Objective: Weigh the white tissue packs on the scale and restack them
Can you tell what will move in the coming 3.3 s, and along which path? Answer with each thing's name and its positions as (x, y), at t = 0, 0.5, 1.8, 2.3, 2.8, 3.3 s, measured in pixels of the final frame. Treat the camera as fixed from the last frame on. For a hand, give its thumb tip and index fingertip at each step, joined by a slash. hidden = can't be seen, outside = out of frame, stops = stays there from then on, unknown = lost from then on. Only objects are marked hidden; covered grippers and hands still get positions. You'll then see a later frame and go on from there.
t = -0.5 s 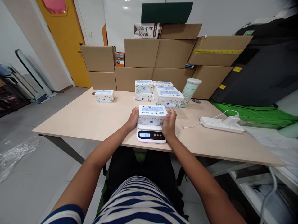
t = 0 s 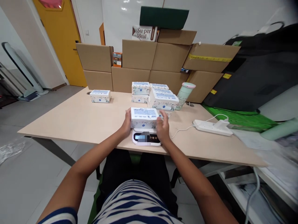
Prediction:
white tissue pack with blue print: (144, 118) (114, 111) (141, 101) stops
white tissue pack with blue print: (101, 96) (101, 96) (101, 96) (101, 96) (99, 99) (101, 107)
left hand: (124, 108)/(136, 110) (106, 107)/(101, 107) (135, 97)/(135, 99) (114, 86)/(116, 86) (114, 93)/(108, 92) (106, 113)/(110, 95)
right hand: (157, 117)/(158, 110) (127, 117)/(122, 111) (155, 114)/(150, 111) (155, 116)/(151, 114) (151, 114)/(148, 113) (148, 120)/(148, 112)

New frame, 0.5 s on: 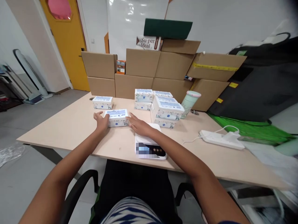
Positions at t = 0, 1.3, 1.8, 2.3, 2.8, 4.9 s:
white tissue pack with blue print: (117, 118) (145, 107) stops
white tissue pack with blue print: (103, 102) (103, 102) (103, 102) (102, 103) (104, 113) (153, 126)
left hand: (109, 113)/(104, 113) (139, 103)/(139, 104) (118, 92)/(120, 91) (118, 98)/(112, 96) (109, 120)/(113, 101) (139, 116)/(149, 115)
right hand: (130, 124)/(125, 118) (161, 123)/(155, 119) (161, 125)/(156, 122) (156, 122)/(153, 122) (153, 129)/(153, 120) (168, 123)/(163, 114)

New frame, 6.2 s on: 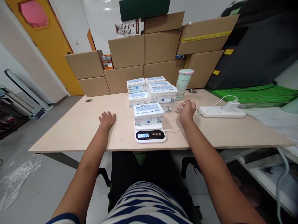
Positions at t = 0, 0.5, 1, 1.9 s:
white tissue pack with blue print: (149, 114) (149, 114) (149, 117) (137, 95)
right hand: (186, 101)/(186, 100) (188, 100)/(185, 100) (148, 124)/(137, 109) (128, 96)/(134, 92)

